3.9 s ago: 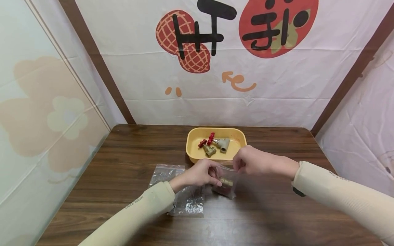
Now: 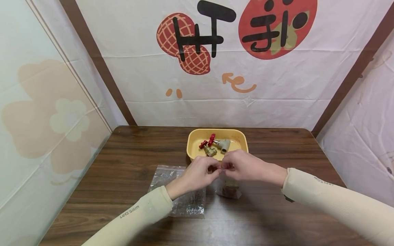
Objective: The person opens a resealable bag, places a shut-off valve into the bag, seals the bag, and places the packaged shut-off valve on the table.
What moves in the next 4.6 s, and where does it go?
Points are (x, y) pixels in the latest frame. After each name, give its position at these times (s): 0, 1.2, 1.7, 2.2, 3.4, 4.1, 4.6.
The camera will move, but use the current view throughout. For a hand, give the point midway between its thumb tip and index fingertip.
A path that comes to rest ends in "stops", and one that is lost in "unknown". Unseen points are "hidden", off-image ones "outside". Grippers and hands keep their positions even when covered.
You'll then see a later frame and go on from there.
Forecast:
right hand: (217, 170) (223, 171) (224, 171) (224, 171) (230, 171) (233, 172) (236, 172)

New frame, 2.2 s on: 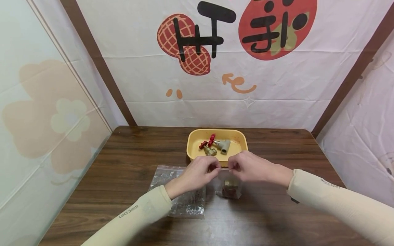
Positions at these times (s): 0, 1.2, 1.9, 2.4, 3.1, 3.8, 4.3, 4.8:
right hand: (224, 171) (230, 171) (233, 172) (236, 173) (230, 174) (223, 171) (218, 170) (226, 173)

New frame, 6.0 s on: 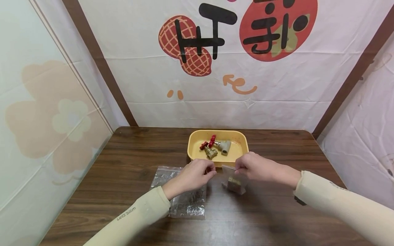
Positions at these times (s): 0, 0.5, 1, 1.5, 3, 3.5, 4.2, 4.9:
clear zip bag with brass valve: (234, 181) (243, 177) (253, 173) (265, 166) (284, 152) stops
left hand: (207, 173) (207, 174) (208, 175) (208, 178) (205, 180) (205, 179) (202, 176) (191, 173)
right hand: (228, 173) (239, 170) (249, 165) (261, 159) (280, 146) (282, 145) (271, 137) (237, 149)

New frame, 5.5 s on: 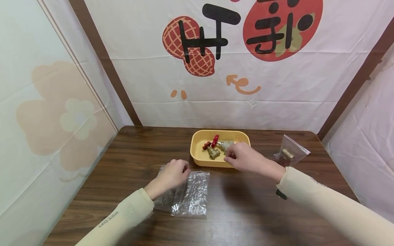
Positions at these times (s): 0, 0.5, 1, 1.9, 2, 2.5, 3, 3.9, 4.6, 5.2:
empty clear zip bag: (192, 194) (192, 194) (192, 194) (192, 195) (192, 195) (194, 195) (202, 194) (210, 192) stops
left hand: (179, 172) (173, 176) (174, 183) (185, 186) (185, 187) (186, 188) (187, 183) (189, 180) (193, 176) (198, 169)
right hand: (218, 160) (209, 169) (206, 181) (201, 189) (201, 189) (203, 187) (208, 186) (218, 184) (221, 182) (217, 182)

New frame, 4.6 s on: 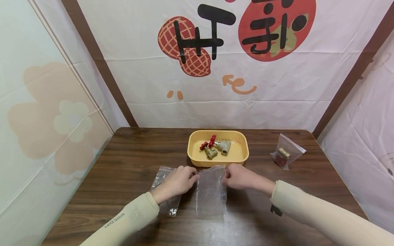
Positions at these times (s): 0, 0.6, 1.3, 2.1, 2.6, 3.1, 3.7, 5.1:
empty clear zip bag: (212, 192) (210, 191) (209, 194) (210, 192) (210, 188) (210, 191) (207, 187) (205, 186)
left hand: (190, 177) (195, 170) (197, 170) (196, 170) (207, 169) (210, 176) (207, 178) (206, 175)
right hand: (219, 182) (214, 182) (211, 188) (207, 181) (206, 169) (208, 173) stops

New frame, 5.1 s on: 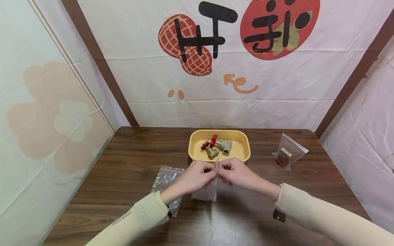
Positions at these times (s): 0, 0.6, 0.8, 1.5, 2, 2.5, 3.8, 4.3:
empty clear zip bag: (206, 187) (206, 188) (206, 186) (205, 188) (205, 188) (208, 189) (215, 193) (213, 193)
left hand: (207, 176) (206, 177) (207, 176) (205, 176) (204, 176) (207, 177) (211, 177) (213, 185)
right hand: (211, 175) (210, 175) (209, 176) (211, 177) (211, 176) (209, 174) (219, 176) (217, 177)

